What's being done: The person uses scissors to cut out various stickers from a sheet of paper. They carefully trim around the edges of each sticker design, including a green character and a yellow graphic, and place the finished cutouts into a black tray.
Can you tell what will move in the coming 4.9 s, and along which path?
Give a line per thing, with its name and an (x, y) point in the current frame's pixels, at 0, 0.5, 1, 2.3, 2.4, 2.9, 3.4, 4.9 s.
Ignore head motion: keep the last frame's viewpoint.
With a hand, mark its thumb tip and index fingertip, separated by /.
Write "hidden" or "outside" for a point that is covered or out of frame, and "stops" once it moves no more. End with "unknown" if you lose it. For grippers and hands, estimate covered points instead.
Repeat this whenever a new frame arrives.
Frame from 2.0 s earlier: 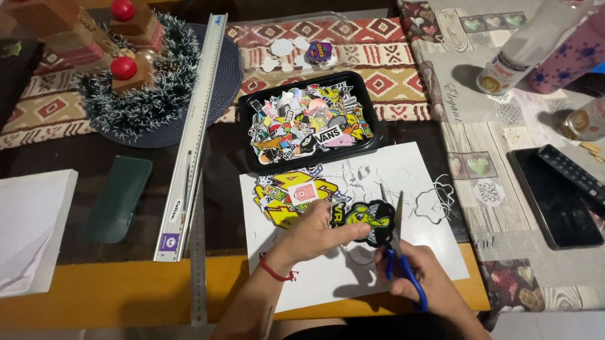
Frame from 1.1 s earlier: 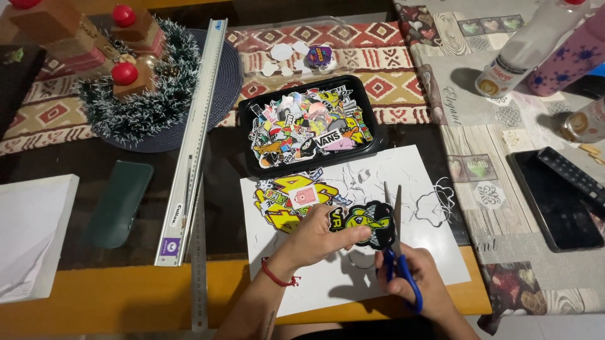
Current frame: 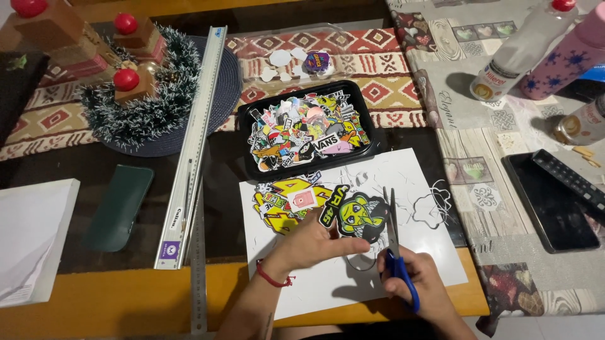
blue-handled scissors: (394, 249) (392, 249) (392, 251) (383, 248) (382, 247) (384, 248) (385, 247) (389, 250)
green character VR46 sticker: (356, 213) (354, 206) (353, 199) (360, 209) stops
left hand: (368, 245)/(363, 241) (357, 223)/(345, 248) (352, 215)/(348, 232) (358, 216)/(327, 241) (357, 216)/(326, 240) (360, 221)/(330, 245) (358, 219)/(324, 239) (354, 215)/(317, 228)
right hand: (383, 284)/(380, 272) (380, 284)/(378, 273) (382, 287)/(383, 276) (381, 290)/(361, 261) (381, 290)/(360, 261) (383, 290)/(358, 265) (386, 293)/(365, 266) (387, 292)/(379, 273)

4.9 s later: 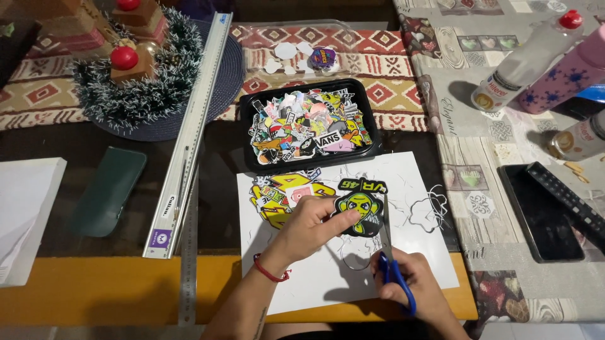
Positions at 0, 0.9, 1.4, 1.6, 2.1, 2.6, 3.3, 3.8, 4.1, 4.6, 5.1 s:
green character VR46 sticker: (360, 208) (362, 211) (366, 215) (367, 216) (371, 220) (374, 225) (369, 219) (368, 217) (364, 215) (362, 214) (375, 226)
left hand: (355, 215)/(317, 225) (356, 214)/(319, 224) (361, 219)/(322, 228) (361, 220)/(321, 228) (367, 226)/(333, 239) (374, 235)/(331, 244) (366, 226)/(329, 237) (360, 220)/(321, 226) (357, 213)/(325, 226) (355, 207)/(318, 222) (366, 222)/(329, 229)
right hand: (383, 293)/(374, 273) (382, 300)/(372, 281) (383, 300)/(364, 273) (382, 298)/(366, 273) (389, 296)/(364, 270) (389, 289)/(368, 268) (389, 290)/(378, 271) (388, 293)/(380, 277) (381, 295)/(383, 285) (377, 298)/(384, 287) (393, 299)/(366, 271)

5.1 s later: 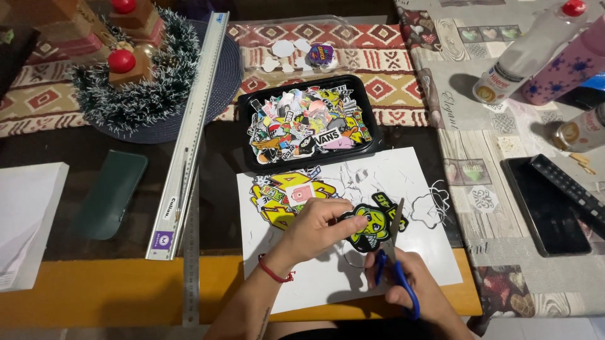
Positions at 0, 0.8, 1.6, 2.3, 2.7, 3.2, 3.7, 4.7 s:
blue-handled scissors: (389, 249) (391, 248) (392, 255) (399, 263) (394, 268) (392, 276) (384, 262) (388, 257)
green character VR46 sticker: (374, 223) (373, 223) (362, 241) (387, 242) (384, 244) (382, 250) (394, 244) (400, 239)
left hand: (365, 220)/(328, 227) (365, 221)/(327, 227) (363, 219)/(363, 213) (367, 226)/(361, 234) (364, 220)/(361, 229) (364, 223)/(357, 234) (368, 228)/(357, 237) (371, 229)/(348, 239)
right hand: (393, 296)/(367, 268) (390, 292)/(375, 272) (387, 296)/(392, 284) (387, 284)/(400, 285) (379, 283)/(374, 265) (380, 291)/(366, 268) (370, 277)/(366, 262) (375, 271)/(373, 260)

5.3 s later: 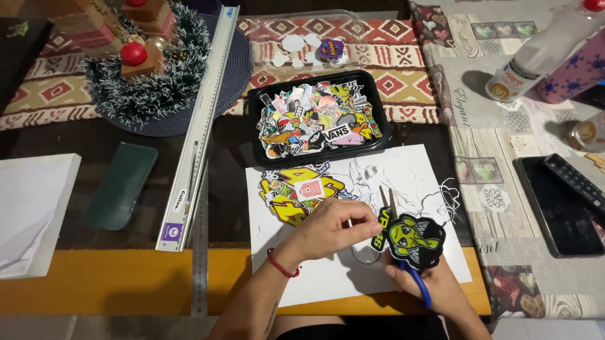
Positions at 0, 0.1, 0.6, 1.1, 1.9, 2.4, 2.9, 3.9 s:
blue-handled scissors: (403, 263) (403, 263) (392, 256) (390, 250) (395, 259) (405, 258) (405, 254) (400, 239)
green character VR46 sticker: (409, 239) (410, 239) (413, 239) (416, 232) (407, 244) (408, 241) (399, 242) (377, 221)
left hand: (379, 228)/(364, 237) (382, 228)/(368, 236) (381, 221)/(378, 226) (382, 223)/(377, 230) (377, 220)/(376, 222) (382, 230)/(377, 230) (378, 224)/(362, 234) (372, 205)/(354, 223)
right hand: (385, 269)/(387, 262) (387, 270)/(389, 265) (378, 273)/(373, 263) (372, 269)/(368, 264) (380, 270)/(378, 256) (385, 263)/(385, 256) (385, 264)/(382, 243) (379, 257)/(377, 243)

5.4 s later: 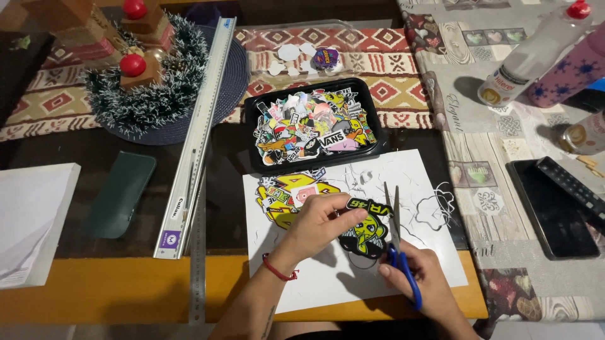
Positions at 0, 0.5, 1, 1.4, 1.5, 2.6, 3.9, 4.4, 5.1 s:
blue-handled scissors: (395, 244) (396, 244) (395, 247) (390, 248) (388, 249) (398, 257) (390, 248) (387, 252) (386, 255)
green character VR46 sticker: (364, 229) (363, 227) (359, 222) (351, 205) (355, 205) (351, 206) (355, 221) (349, 220) (347, 220)
left hand: (365, 213)/(334, 225) (363, 210)/(331, 222) (361, 205)/(343, 221) (352, 195)/(337, 205) (355, 198)/(346, 199) (348, 193)/(326, 211) (361, 208)/(356, 211) (360, 209)/(355, 207) (360, 209)/(352, 203)
right hand: (379, 268)/(382, 267) (381, 268)/(387, 269) (380, 271)/(389, 275) (377, 278)/(385, 275) (375, 278)/(385, 277) (394, 287)/(391, 290) (381, 279)/(388, 277) (380, 287)/(387, 283) (377, 289)/(387, 286)

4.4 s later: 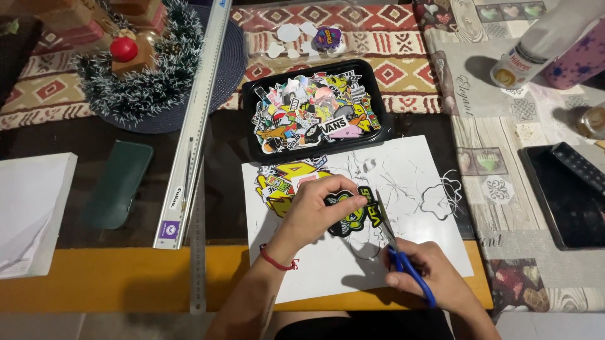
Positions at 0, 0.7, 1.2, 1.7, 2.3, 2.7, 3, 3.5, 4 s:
green character VR46 sticker: (352, 211) (349, 210) (357, 218) (356, 219) (360, 224) (361, 225) (361, 225) (371, 230) (363, 224)
left hand: (364, 199)/(358, 197) (364, 200)/(355, 193) (369, 207)/(366, 207) (369, 209)/(365, 209) (373, 215)/(367, 214) (373, 215)/(366, 216) (372, 215)/(368, 214) (378, 219)/(366, 223) (374, 215)/(372, 212)
right hand: (384, 279)/(391, 274) (381, 281)/(390, 277) (383, 277)/(375, 264) (384, 281)/(391, 275) (390, 280)/(379, 267) (393, 280)/(375, 265) (391, 282)/(378, 266) (391, 279)/(374, 266) (390, 284)/(381, 267)

